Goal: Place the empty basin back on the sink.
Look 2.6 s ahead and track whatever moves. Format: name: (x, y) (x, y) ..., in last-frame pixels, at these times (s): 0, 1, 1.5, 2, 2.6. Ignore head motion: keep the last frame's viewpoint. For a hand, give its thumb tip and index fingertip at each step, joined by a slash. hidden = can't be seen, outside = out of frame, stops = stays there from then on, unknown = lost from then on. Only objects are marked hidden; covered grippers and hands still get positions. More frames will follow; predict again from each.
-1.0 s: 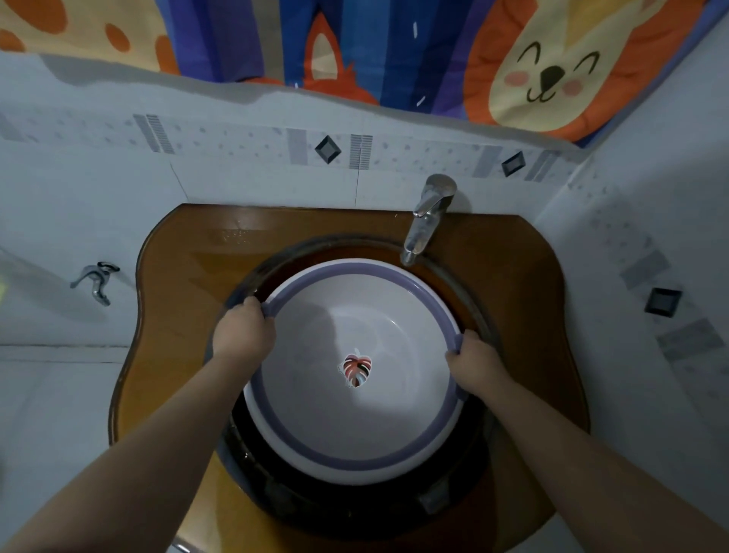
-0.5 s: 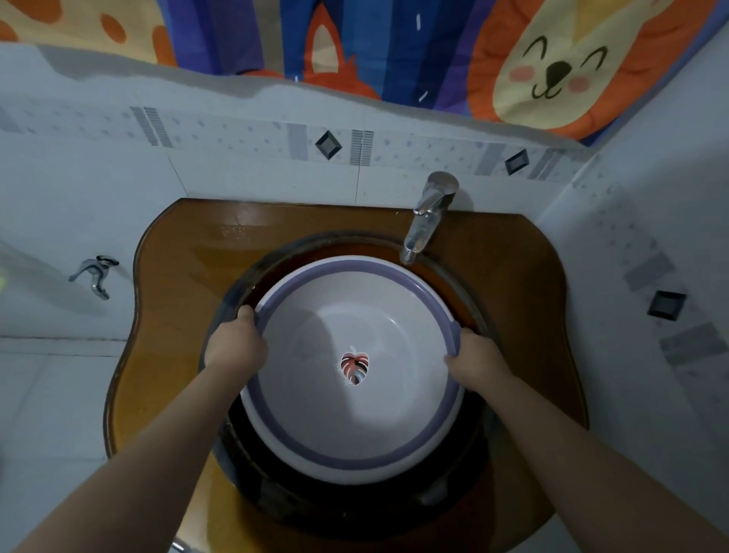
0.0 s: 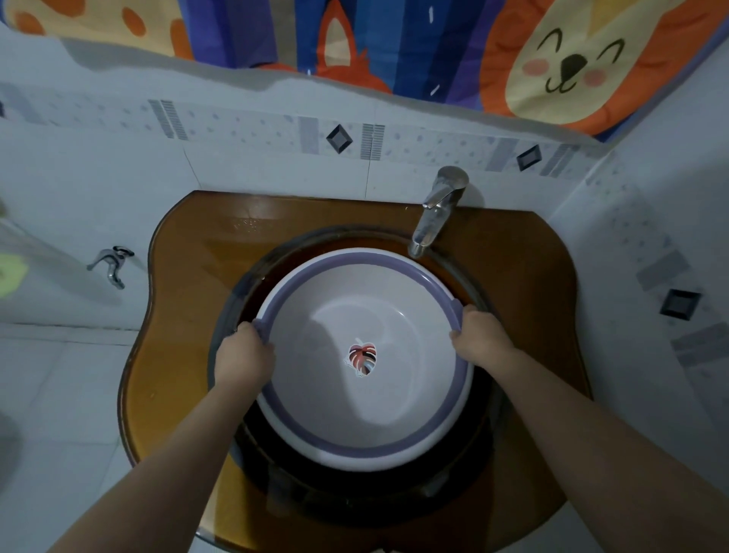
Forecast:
left hand: (262, 342)/(251, 341) (261, 331)/(256, 342) (256, 353)/(255, 359) (258, 352)/(245, 354) (260, 327)/(247, 353)
right hand: (451, 327)/(461, 321) (456, 347)/(460, 323) (457, 332)/(459, 313) (454, 328)/(461, 301) (454, 315)/(466, 297)

